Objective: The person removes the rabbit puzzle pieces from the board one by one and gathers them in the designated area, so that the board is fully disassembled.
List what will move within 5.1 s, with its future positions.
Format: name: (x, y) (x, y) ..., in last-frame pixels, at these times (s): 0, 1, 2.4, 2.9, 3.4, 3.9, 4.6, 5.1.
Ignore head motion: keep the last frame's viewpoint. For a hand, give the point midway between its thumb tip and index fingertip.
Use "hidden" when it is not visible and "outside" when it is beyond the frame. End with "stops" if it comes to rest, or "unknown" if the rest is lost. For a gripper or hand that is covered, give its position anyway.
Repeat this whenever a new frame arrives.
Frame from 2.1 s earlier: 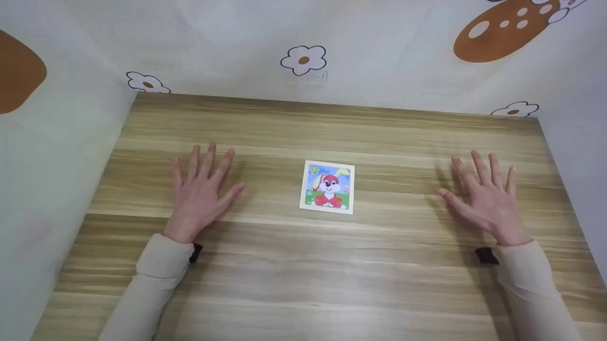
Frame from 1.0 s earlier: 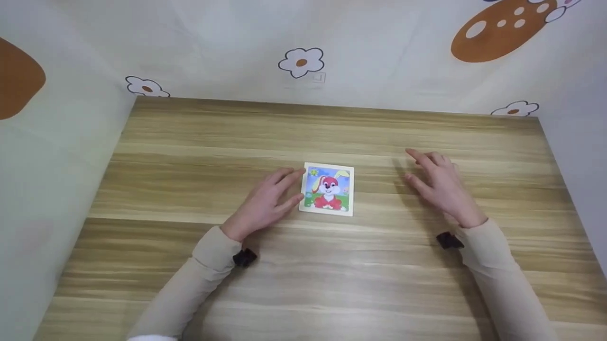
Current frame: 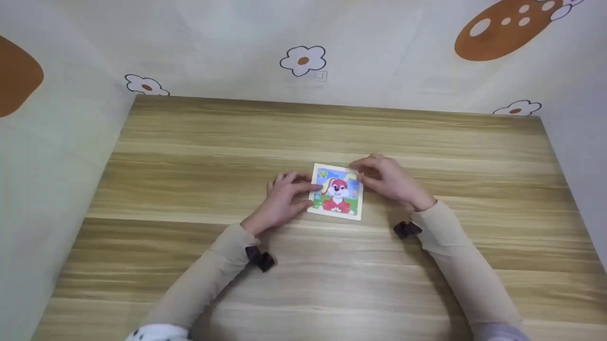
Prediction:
right hand: (351, 176) (321, 175) stops

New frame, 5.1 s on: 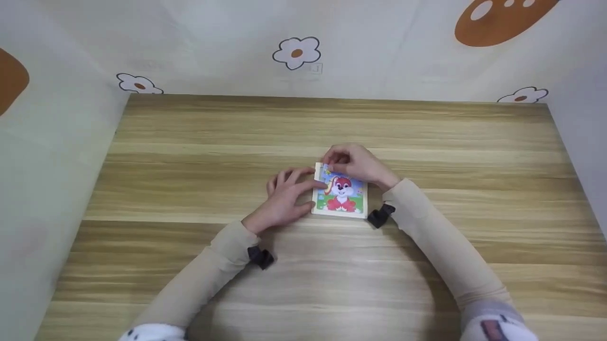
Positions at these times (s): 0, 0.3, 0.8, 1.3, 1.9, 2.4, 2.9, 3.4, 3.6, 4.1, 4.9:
left hand: (315, 199) (316, 198) (326, 195) stops

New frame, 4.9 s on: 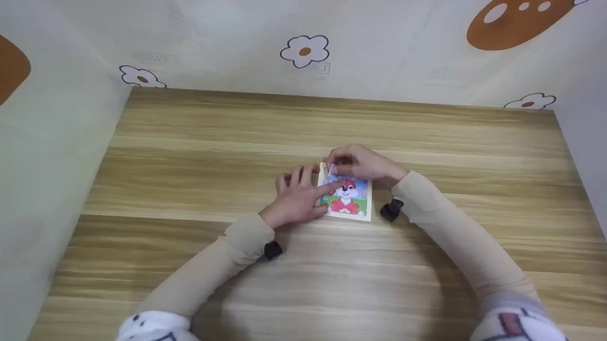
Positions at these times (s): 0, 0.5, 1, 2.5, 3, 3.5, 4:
blue puzzle piece with green and yellow motif: (333, 170) (334, 169) (334, 167) (376, 153) (387, 155) (396, 157) (399, 161)
right hand: (326, 174) (327, 173) (327, 170) (371, 151) (382, 154) (391, 154) (396, 155)

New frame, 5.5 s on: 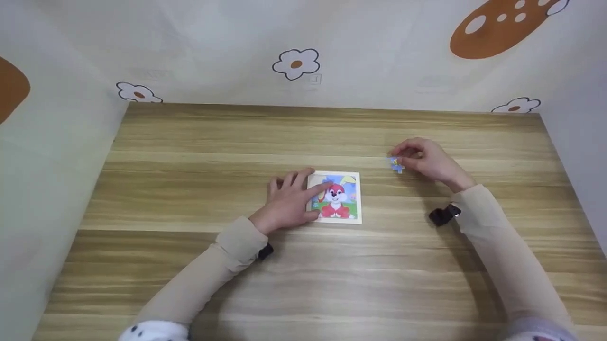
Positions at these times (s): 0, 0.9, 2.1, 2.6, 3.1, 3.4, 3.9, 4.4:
right hand: (391, 160) (337, 181) (335, 184) (335, 182) stops

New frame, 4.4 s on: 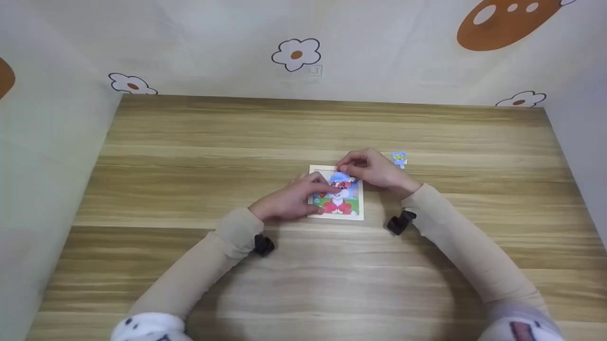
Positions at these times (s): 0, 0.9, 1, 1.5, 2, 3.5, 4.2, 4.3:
blue and red rabbit forehead puzzle piece: (342, 179) (374, 174) (379, 173) (404, 170) (421, 165) (414, 160) stops
right hand: (336, 173) (369, 172) (373, 171) (400, 167) (417, 162) (410, 157) (411, 157) (415, 153)

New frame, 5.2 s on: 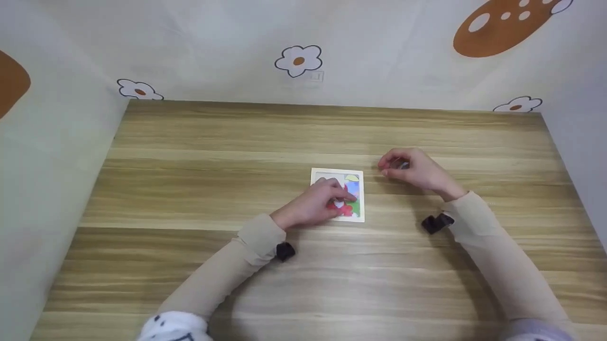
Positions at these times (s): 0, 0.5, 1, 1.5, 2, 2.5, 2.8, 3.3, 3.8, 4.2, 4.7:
blue puzzle piece with yellow ear tip: (352, 180) (352, 180) (351, 180) (352, 180) (353, 180) (353, 181) (353, 181) (364, 178) (392, 172) (406, 174) (430, 174)
right hand: (377, 172) (355, 177) (353, 179) (353, 181) (353, 180) (348, 181) (349, 180) (360, 176) (389, 169) (404, 171) (427, 171)

